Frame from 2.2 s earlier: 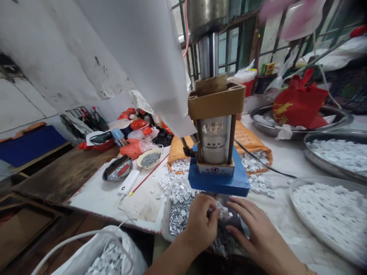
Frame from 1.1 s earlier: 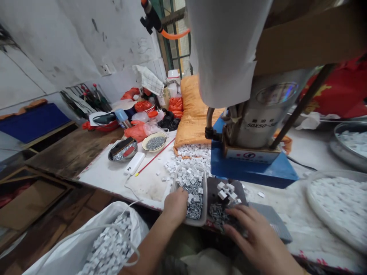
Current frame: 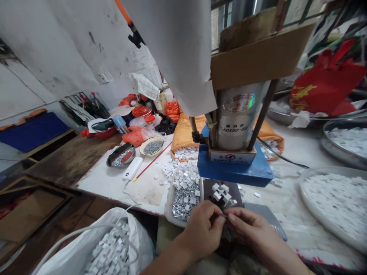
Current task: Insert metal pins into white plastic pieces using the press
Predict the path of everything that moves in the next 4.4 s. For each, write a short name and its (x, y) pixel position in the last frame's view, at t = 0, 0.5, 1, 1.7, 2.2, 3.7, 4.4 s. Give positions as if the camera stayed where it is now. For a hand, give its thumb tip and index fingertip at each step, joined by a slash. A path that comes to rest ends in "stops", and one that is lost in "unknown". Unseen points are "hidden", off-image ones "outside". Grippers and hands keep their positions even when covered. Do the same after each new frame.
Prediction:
left hand: (219, 218)/(223, 220) (220, 219)/(226, 221) (222, 222)/(224, 229) (225, 222)/(229, 220) (207, 210)/(212, 212) (190, 200)/(194, 203) (189, 201)/(193, 203)
right hand: (227, 213)/(223, 215) (228, 214)/(225, 211) (229, 213)/(228, 210) (228, 216)/(225, 212) (224, 214)/(223, 213) (226, 212)/(228, 223) (226, 212)/(228, 223)

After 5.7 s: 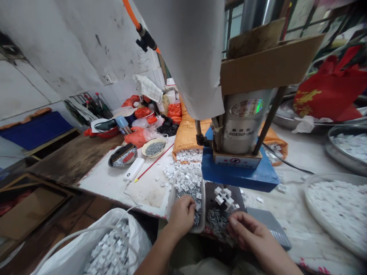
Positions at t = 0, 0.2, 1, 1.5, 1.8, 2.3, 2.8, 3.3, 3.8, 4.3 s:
white square plastic piece: hidden hidden hidden hidden hidden hidden hidden (216, 213) (226, 220) hidden
left hand: (191, 205)/(195, 208) (192, 205)/(195, 208) (191, 204)/(195, 207) (192, 207)/(195, 210) (193, 207)/(197, 210) (192, 203)/(196, 205) (194, 207)/(196, 210) (211, 216)/(214, 221) (224, 226)/(237, 222) (219, 194)/(225, 195)
right hand: (228, 217)/(231, 228) (229, 217)/(231, 228) (228, 217)/(231, 228) (229, 217)/(231, 229) (229, 218)/(230, 227) (222, 216)/(223, 226) (221, 216)/(222, 226) (216, 216)/(211, 213) (225, 214)/(222, 215) (237, 199)/(233, 196)

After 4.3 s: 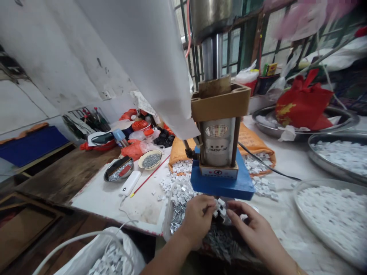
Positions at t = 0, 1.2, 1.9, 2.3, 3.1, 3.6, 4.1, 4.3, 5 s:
small metal pin: hidden hidden hidden hidden hidden hidden (181, 220) (216, 231) (216, 237)
left hand: (213, 204)/(218, 205) (214, 209)/(218, 213) (216, 212)/(217, 216) (216, 217)/(218, 212) (188, 203)/(190, 199) (191, 230)/(195, 226) (186, 218)/(190, 221) (206, 227)/(210, 230) (214, 244)/(222, 241)
right hand: (229, 209)/(226, 206) (261, 254)/(258, 242) (227, 225)/(220, 205) (225, 211)/(223, 213) (220, 215)/(215, 204) (230, 212)/(228, 204) (223, 222)/(223, 228) (219, 232)/(220, 237) (213, 242)/(217, 255)

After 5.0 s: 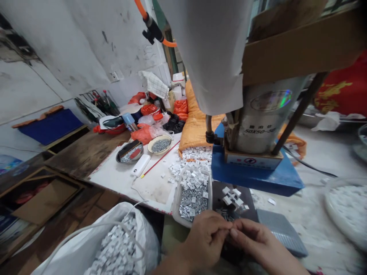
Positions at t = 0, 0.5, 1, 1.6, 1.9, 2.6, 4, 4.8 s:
cluster of white square pieces on metal pins: (233, 199) (233, 199) (233, 199) (233, 199) (233, 199) (237, 200) (240, 204) (235, 218)
white square plastic piece: hidden hidden (219, 208) (235, 216) hidden hidden hidden hidden
left hand: (228, 232)/(237, 231) (189, 188)/(193, 191) (211, 210)/(216, 215) (227, 226)/(239, 218) (229, 221)/(243, 218) (226, 195)/(232, 197) (228, 200)/(234, 205) (227, 204)/(230, 210)
right hand: (228, 232)/(231, 243) (230, 219)/(228, 226) (223, 214)/(217, 210) (234, 215)/(229, 217) (235, 213)/(232, 217) (251, 200)/(248, 198) (268, 242)/(269, 236) (241, 225)/(234, 213)

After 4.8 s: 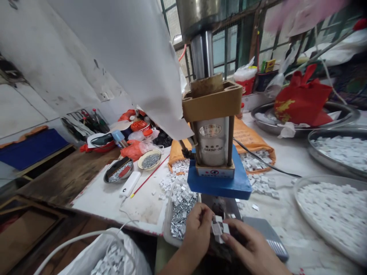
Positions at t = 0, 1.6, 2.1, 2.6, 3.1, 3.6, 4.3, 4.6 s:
small metal pin: hidden hidden hidden (189, 212) (219, 229) (219, 228) (213, 226) (219, 224)
left hand: (211, 214)/(214, 220) (176, 227)/(180, 224) (187, 220)/(190, 218) (190, 215)/(193, 219) (213, 231)/(218, 234) (210, 231)/(218, 232) (205, 223)/(210, 225) (179, 195)/(182, 198)
right hand: (226, 234)/(220, 223) (223, 236)/(221, 234) (221, 228)/(218, 227) (222, 229)/(220, 221) (218, 232)/(218, 222) (222, 229)/(222, 219) (216, 229)/(215, 225) (218, 226)/(219, 225)

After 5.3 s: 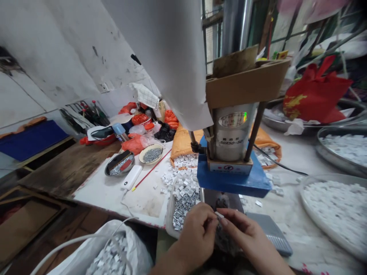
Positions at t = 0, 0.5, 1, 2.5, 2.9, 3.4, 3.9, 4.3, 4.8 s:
white square plastic piece: (219, 215) (223, 221) (228, 222) (224, 222) stops
left hand: (213, 221)/(218, 227) (218, 226)/(227, 220) (220, 231)/(234, 216) (220, 232)/(233, 221) stops
right hand: (220, 218)/(215, 212) (224, 218)/(217, 217) (225, 220)/(221, 221) (223, 221)/(221, 225) stops

